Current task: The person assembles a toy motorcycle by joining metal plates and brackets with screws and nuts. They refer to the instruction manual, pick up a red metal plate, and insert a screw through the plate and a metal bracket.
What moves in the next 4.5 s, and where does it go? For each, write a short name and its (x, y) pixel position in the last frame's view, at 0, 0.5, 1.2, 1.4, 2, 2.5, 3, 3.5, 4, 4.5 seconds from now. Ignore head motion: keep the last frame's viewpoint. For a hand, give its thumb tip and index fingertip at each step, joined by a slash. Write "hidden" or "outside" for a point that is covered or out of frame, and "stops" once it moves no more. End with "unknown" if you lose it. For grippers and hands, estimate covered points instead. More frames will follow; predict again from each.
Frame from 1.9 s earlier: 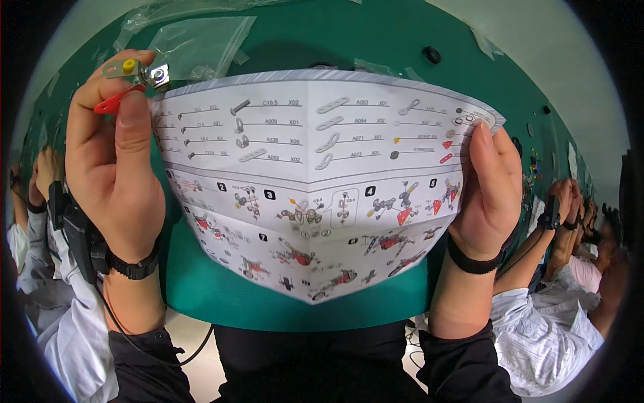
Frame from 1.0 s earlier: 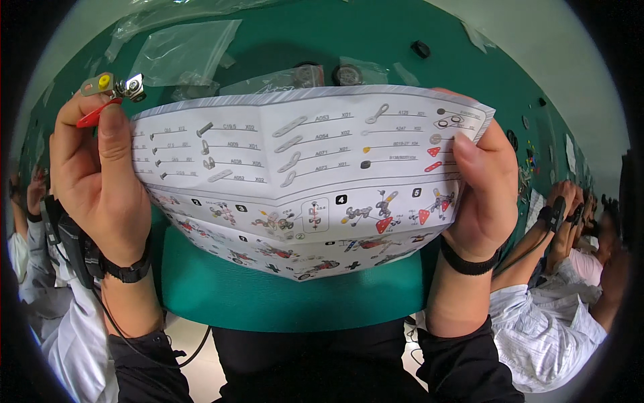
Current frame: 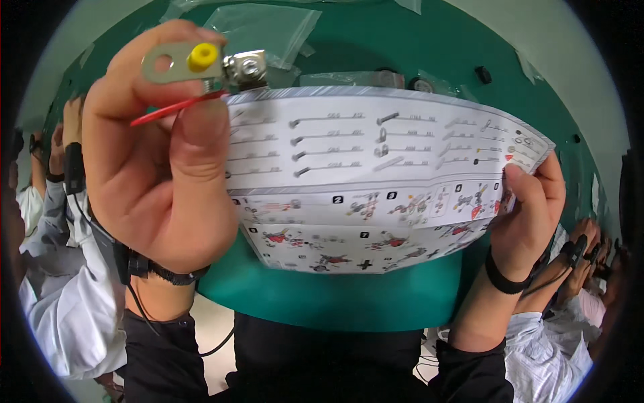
instruction sheet: (382, 186) (373, 185) (377, 179) (378, 181) (382, 178) stops
metal bracket assembly with yellow cap: (209, 64) (166, 85) (163, 86) (174, 100) (175, 101) (176, 93) (184, 92) (182, 91) (176, 93) (171, 102)
red triangular plate: (176, 108) (142, 136) (139, 137) (148, 151) (149, 155) (148, 155) (155, 154) (153, 153) (150, 156) (147, 164)
left hand: (202, 114)/(195, 65) (167, 131)/(162, 66) (168, 138)/(172, 75) (174, 156)/(169, 75) (171, 166)/(153, 64) (181, 185)/(146, 69) (182, 181)/(156, 76) (181, 177)/(160, 66) (173, 178)/(161, 69) (188, 190)/(162, 85)
right hand: (518, 171)/(513, 134) (521, 173)/(520, 137) (524, 170)/(522, 139) (526, 174)/(522, 139) (528, 170)/(521, 135) stops

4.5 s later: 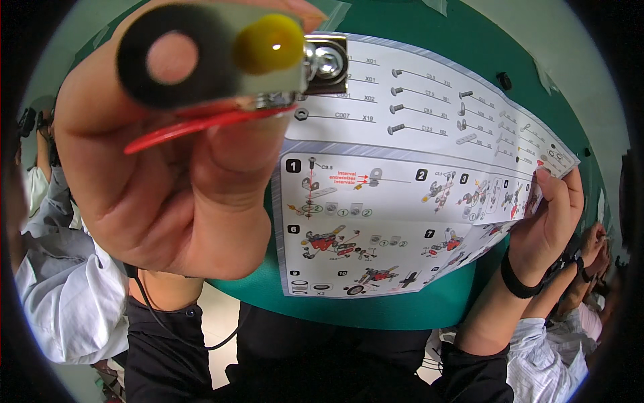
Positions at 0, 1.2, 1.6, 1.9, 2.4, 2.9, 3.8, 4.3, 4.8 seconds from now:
instruction sheet: (427, 171) (417, 188) (417, 190) (418, 188) (426, 183) (451, 183) (451, 184) (456, 179) (450, 182)
metal bracket assembly with yellow cap: (250, 57) (220, 119) (211, 122) (215, 126) (224, 91) (225, 91) (234, 78) (245, 54) (225, 50)
red triangular plate: (205, 125) (184, 178) (176, 182) (182, 182) (194, 147) (195, 137) (201, 120) (211, 93) (191, 92)
left hand: (268, 158)/(227, 43) (242, 200)/(184, 90) (237, 203)/(187, 81) (244, 203)/(211, 74) (244, 161)/(234, 47) (237, 137)/(231, 59) (227, 118)/(232, 55) (243, 88)/(244, 29) (221, 81)/(235, 32)
right hand: (549, 177)/(544, 146) (545, 190)/(541, 152) (546, 189)/(543, 151) (546, 190)/(543, 154) (546, 184)/(545, 150) (544, 183)/(544, 158) (544, 180)/(542, 155) (545, 187)/(542, 154) (540, 190)/(536, 152)

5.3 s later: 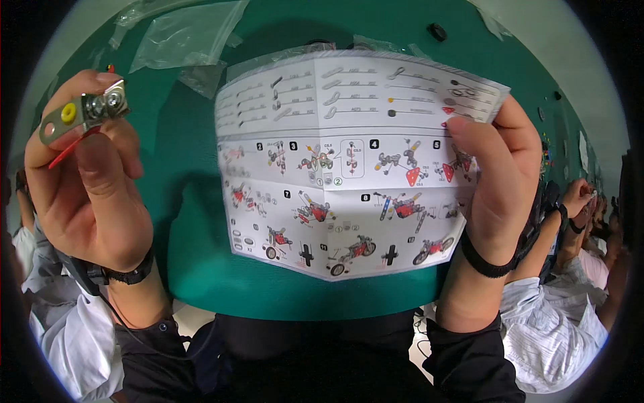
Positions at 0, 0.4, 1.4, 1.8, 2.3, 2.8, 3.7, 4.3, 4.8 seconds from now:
instruction sheet: (342, 169) (353, 207) (343, 207) (368, 195) (373, 214) (322, 226) (298, 250) stops
metal bracket assembly with yellow cap: (86, 111) (238, 122) (194, 67) (203, 63) (224, 74) (233, 82) (234, 112) (233, 102) (222, 90)
red triangular plate: (70, 149) (213, 136) (166, 80) (173, 75) (193, 82) (202, 93) (206, 126) (204, 112) (192, 101)
left hand: (82, 146)/(81, 96) (212, 138)/(209, 129) (174, 90)/(175, 75) (178, 90)/(180, 71) (192, 100)/(193, 76) (200, 102)/(207, 82) (212, 132)/(204, 122) (213, 123)/(206, 110) (193, 108)/(195, 91)
right hand: (463, 127)/(450, 91) (438, 156)/(436, 145) (372, 157)/(367, 131) (421, 143)/(423, 131) (424, 154)/(423, 145) (356, 165)/(348, 154) (326, 124)/(323, 121) (348, 108)/(350, 100) (370, 101)/(363, 93)

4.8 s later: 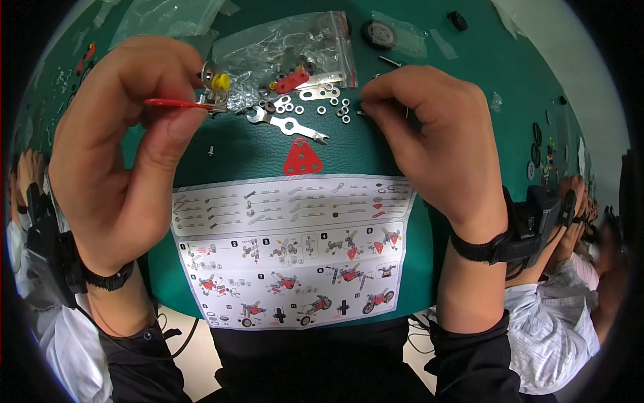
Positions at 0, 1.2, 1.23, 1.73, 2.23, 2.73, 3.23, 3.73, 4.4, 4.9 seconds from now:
instruction sheet: (295, 254) (295, 254) (295, 254) (295, 254) (295, 254) (294, 276) (307, 241) (310, 243) (308, 251) (308, 251)
metal bracket assembly with yellow cap: (215, 88) (216, 80) (215, 81) (226, 91) (227, 90) (219, 115) (246, 100) (264, 125) (270, 142) (287, 157)
red triangular plate: (176, 104) (173, 95) (173, 96) (185, 104) (189, 99) (182, 126) (206, 107) (218, 156) (221, 164) (240, 182)
left hand: (178, 113)/(179, 90) (174, 112)/(171, 89) (174, 112)/(171, 90) (179, 125)/(180, 97) (186, 122)/(184, 88) (180, 145)/(180, 115) (204, 126)/(202, 102) (210, 144)/(211, 129) (223, 160)/(225, 148) (224, 171)/(232, 160)
right hand: (389, 102)/(383, 93) (340, 128)/(324, 95) (340, 127)/(323, 93) (356, 131)/(349, 117) (387, 180)/(401, 154) (388, 195)/(402, 186) (396, 162)/(410, 155) (399, 160)/(409, 152) (373, 136)/(374, 123) (370, 130)/(375, 131)

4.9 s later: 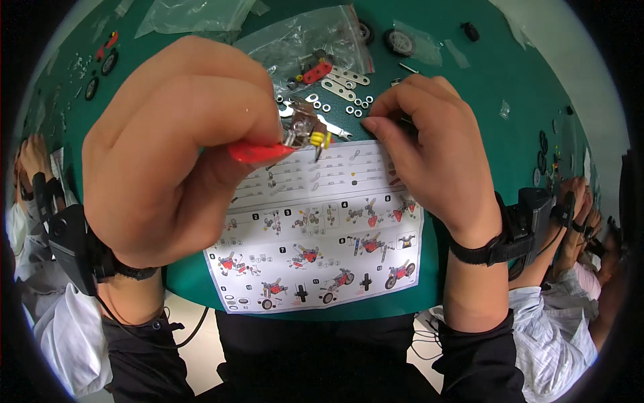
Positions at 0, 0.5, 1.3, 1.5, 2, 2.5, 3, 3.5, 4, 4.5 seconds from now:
metal bracket assembly with yellow cap: (307, 131) (328, 168) (360, 189) (360, 184) (364, 196) (366, 181) (362, 175) (360, 168) (355, 165) (349, 157)
red triangular plate: (259, 152) (289, 221) (316, 211) (314, 205) (328, 236) (335, 227) (325, 209) (333, 212) (327, 211) (325, 176)
left hand: (241, 143)/(254, 126) (256, 179)/(248, 183) (283, 178)/(298, 182) (279, 172)/(291, 178) (258, 216)/(273, 199) (276, 208)/(282, 196) (265, 175)/(274, 173) (255, 196)/(270, 178) (256, 191)/(276, 174) (291, 167)/(314, 150)
right hand: (385, 121)/(390, 121) (408, 116)/(410, 113) (396, 188)/(346, 148) (391, 190)/(352, 148) (396, 182)/(366, 149) (390, 187)/(361, 144) (385, 181)/(355, 137) (411, 153)/(388, 122) (406, 146)/(395, 127) (424, 136)/(418, 113)

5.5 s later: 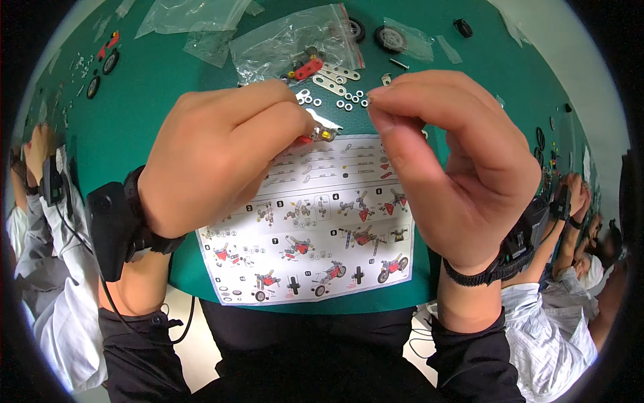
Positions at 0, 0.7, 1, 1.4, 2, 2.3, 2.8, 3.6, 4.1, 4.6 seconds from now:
metal bracket assembly with yellow cap: (322, 133) (322, 127) (328, 128) (345, 111) (339, 101) (352, 116) (378, 170) (370, 195) (364, 177) (393, 114)
red triangular plate: (304, 140) (302, 136) (299, 146) (319, 123) (306, 109) (320, 128) (342, 173) (346, 196) (324, 198) hidden
left hand: (272, 144)/(290, 128) (276, 132)/(295, 120) (279, 134)/(298, 122) (303, 122)/(318, 106) (299, 114)/(305, 98) (307, 128)/(320, 110) (318, 152)/(340, 148) (328, 191)/(315, 176) (323, 199)/(318, 187) (294, 157)/(310, 136)
right hand: (404, 122)/(393, 102) (379, 123)/(369, 109) (388, 121)/(379, 106) (395, 120)/(383, 102) (389, 158)/(386, 150) (386, 171)/(384, 162) (393, 166)/(373, 135) (377, 226)/(365, 198) (381, 179)/(359, 168) (403, 129)/(379, 110)

